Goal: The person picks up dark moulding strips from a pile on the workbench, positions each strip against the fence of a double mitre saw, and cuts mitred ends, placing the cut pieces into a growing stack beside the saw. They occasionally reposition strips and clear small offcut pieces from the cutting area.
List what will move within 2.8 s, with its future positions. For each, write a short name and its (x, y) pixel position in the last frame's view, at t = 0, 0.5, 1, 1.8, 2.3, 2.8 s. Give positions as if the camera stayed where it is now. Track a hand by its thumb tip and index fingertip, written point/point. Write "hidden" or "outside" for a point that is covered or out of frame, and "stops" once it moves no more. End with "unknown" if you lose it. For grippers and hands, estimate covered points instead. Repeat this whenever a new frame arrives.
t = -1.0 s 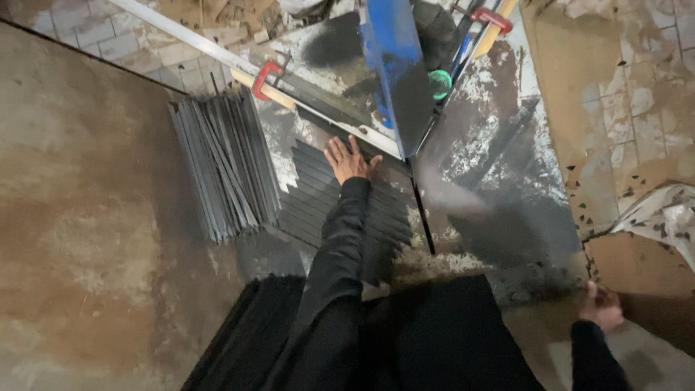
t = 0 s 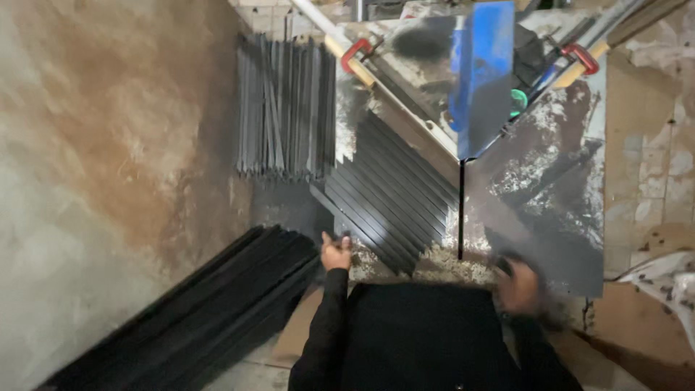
bunch of short dark moulding strips: (389, 195) (381, 196) (374, 211) stops
left hand: (349, 235)/(321, 226) (388, 232)/(351, 223) (405, 227)/(362, 219) (350, 225)/(323, 218) (133, 337)/(68, 371) (126, 335)/(71, 356)
right hand: (494, 267)/(510, 254) (384, 186)/(403, 146) (391, 216)/(389, 188) (432, 211)/(436, 190) (469, 197)/(470, 171) (473, 212)/(475, 190)

